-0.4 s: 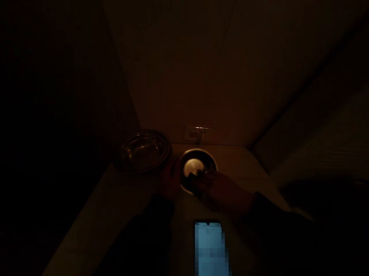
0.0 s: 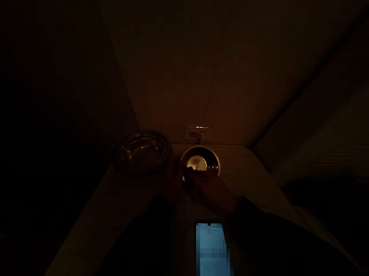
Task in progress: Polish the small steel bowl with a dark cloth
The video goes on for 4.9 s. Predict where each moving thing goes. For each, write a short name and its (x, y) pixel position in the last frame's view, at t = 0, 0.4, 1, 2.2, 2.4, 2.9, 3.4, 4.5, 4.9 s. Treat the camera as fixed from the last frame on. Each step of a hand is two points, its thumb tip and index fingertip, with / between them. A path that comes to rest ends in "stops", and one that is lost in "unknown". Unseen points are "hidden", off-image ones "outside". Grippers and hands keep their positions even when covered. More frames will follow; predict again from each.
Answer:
dark cloth: (190, 179) (187, 183) (187, 182) (190, 181) (189, 184) (193, 168) (198, 179) (192, 182) (188, 179)
right hand: (192, 190)/(185, 174) (189, 195)/(181, 177) (189, 195)/(179, 179) (192, 194)/(184, 179) (190, 190)/(182, 175) (196, 173)/(189, 161) (199, 187)/(198, 181) (196, 189)/(187, 179) (190, 189)/(183, 170)

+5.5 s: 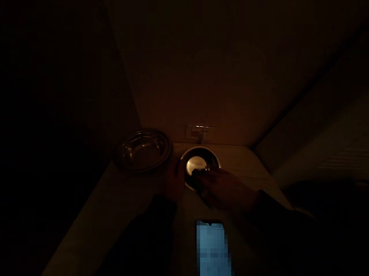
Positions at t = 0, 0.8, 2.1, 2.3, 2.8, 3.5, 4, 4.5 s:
dark cloth: (198, 181) (190, 184) (196, 184) (189, 187) (194, 186) (194, 184) (189, 183) (195, 186)
right hand: (203, 193)/(193, 178) (196, 198)/(186, 182) (202, 197)/(193, 183) (192, 197)/(182, 180) (201, 198)/(190, 185) (200, 197)/(190, 182) (189, 198)/(182, 177) (201, 199)/(192, 184)

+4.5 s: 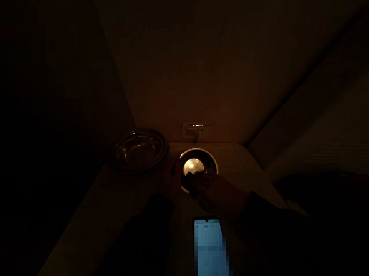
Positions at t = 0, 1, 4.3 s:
small steel bowl: (198, 169) (198, 174) (202, 178)
dark cloth: (191, 184) hidden (203, 155)
left hand: (179, 160)/(182, 156) (182, 160)/(186, 158) (179, 163)/(181, 165)

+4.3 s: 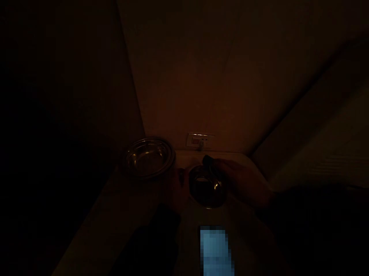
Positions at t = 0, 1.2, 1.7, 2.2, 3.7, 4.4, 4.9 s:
small steel bowl: (207, 186) (205, 180) (206, 182) (206, 183) (206, 182) (206, 184) (203, 176)
dark cloth: (209, 163) (194, 191) (195, 191) hidden (202, 194) (202, 196) (193, 186)
left hand: (186, 171)/(187, 172) (188, 174)/(193, 172) (189, 174)/(193, 173) (190, 171)/(192, 168) (190, 174)/(189, 165) stops
right hand: (220, 176)/(208, 165) (191, 200)/(186, 191) (194, 202)/(190, 190) unknown

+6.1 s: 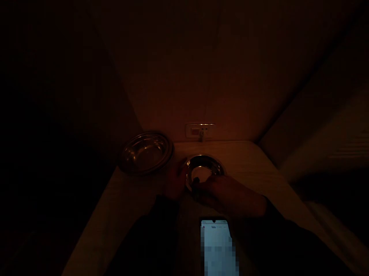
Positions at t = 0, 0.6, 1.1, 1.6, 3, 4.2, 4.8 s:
right hand: (199, 198)/(195, 193) (197, 199)/(193, 193) (202, 200)/(196, 196) (193, 197)/(189, 189) (202, 200)/(196, 195) (198, 200)/(195, 196) (192, 192)/(191, 182)

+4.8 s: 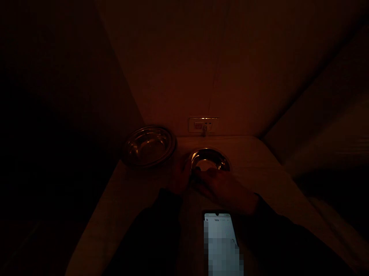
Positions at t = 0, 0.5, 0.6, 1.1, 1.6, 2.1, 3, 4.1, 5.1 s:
dark cloth: (198, 178) (203, 185) (197, 183) (203, 187) (200, 185) (197, 177) (196, 180) (203, 185) (200, 184)
right hand: (196, 185)/(194, 176) (206, 196)/(199, 190) (199, 193)/(194, 186) (206, 197)/(199, 191) (200, 195)/(197, 189) (195, 183)/(194, 173) (196, 192)/(192, 181) (203, 194)/(198, 189) (199, 191)/(198, 186)

